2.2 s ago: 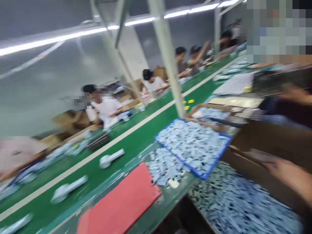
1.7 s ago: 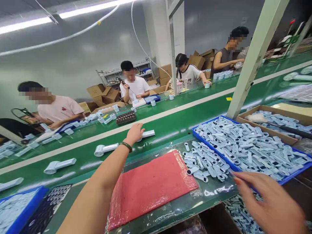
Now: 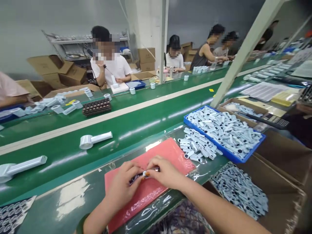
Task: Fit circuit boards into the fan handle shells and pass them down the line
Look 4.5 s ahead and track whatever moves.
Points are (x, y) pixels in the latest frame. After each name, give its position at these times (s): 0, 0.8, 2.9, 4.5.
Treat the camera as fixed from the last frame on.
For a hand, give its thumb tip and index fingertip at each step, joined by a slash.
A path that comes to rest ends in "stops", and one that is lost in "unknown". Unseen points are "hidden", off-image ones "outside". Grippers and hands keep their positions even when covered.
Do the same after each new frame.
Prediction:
light blue fan handle shell: (139, 176) (147, 191) (166, 110) (166, 110)
light blue fan handle shell: (95, 139) (95, 139) (139, 185) (150, 195)
light blue handle cover plate: (148, 172) (150, 187) hidden hidden
light blue handle cover plate: hidden hidden (151, 175) (156, 185)
left hand: (143, 176)/(147, 175) (147, 192)/(150, 184) (151, 186)/(148, 172) (153, 195)/(153, 188)
right hand: (150, 173)/(150, 173) (154, 187)/(148, 181) (154, 176)/(153, 175) (155, 188)/(153, 183)

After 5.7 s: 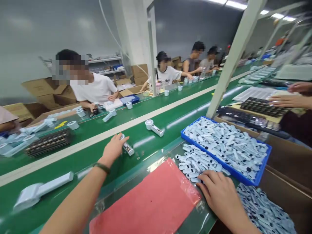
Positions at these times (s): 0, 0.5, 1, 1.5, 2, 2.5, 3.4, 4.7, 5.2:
light blue fan handle shell: (43, 189) (75, 191) (103, 192) (147, 211) (147, 216) (156, 233) (138, 192) (135, 146) (135, 146)
light blue handle cover plate: hidden (165, 192) (165, 197) (153, 217) (152, 222) outside hidden hidden hidden
right hand: (199, 181)/(198, 179) (163, 198)/(166, 189) (172, 200)/(167, 193) (158, 219)/(156, 213) (158, 220)/(154, 221) outside/(153, 229) (204, 197)/(203, 190) (178, 193)/(181, 194) unknown

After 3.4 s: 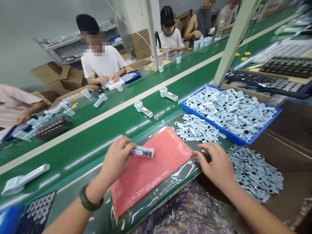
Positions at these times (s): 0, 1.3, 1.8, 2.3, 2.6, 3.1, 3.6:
light blue fan handle shell: (140, 151) (135, 117) stops
light blue fan handle shell: (25, 179) hidden (26, 183) (144, 167) (141, 172) (139, 166) (144, 176)
light blue handle cover plate: hidden (172, 151) (172, 151) (173, 151) (148, 167) (143, 164) (149, 171)
right hand: (193, 152)/(194, 148) (172, 150)/(176, 152) unknown

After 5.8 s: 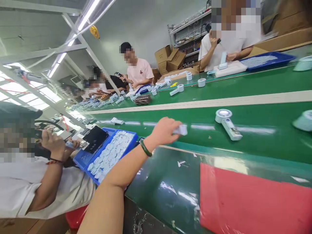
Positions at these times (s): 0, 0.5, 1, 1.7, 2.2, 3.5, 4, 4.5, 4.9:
light blue fan handle shell: (176, 130) outside outside outside outside hidden hidden (299, 124) (299, 124)
light blue handle cover plate: hidden outside (302, 224) outside outside hidden hidden hidden hidden
left hand: (177, 134)/(180, 126) (283, 224)/(286, 207) (303, 233)/outside outside outside unknown

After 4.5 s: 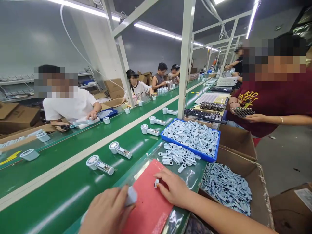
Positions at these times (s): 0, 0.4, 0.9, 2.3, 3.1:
light blue fan handle shell: (119, 201) (143, 208) (128, 223) (149, 223) (94, 170)
light blue handle cover plate: (157, 183) (163, 188) (142, 209) (149, 218) hidden
left hand: (135, 200)/(136, 189) (140, 222)/(138, 205) (141, 216)/(140, 211) outside/(145, 217) (103, 190)/(114, 176)
right hand: (160, 183)/(154, 178) (168, 188)/(163, 188) (147, 206)/(145, 209) (154, 219)/(143, 208) (172, 164)/(171, 165)

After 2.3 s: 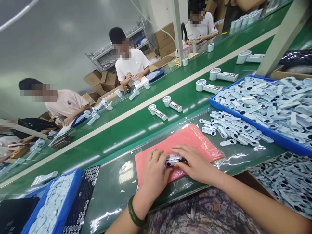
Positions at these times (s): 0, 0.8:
light blue fan handle shell: (172, 161) (140, 117)
left hand: (170, 165)/(172, 157) (147, 131)/(155, 124)
right hand: (179, 161)/(172, 151) (213, 131)/(211, 131)

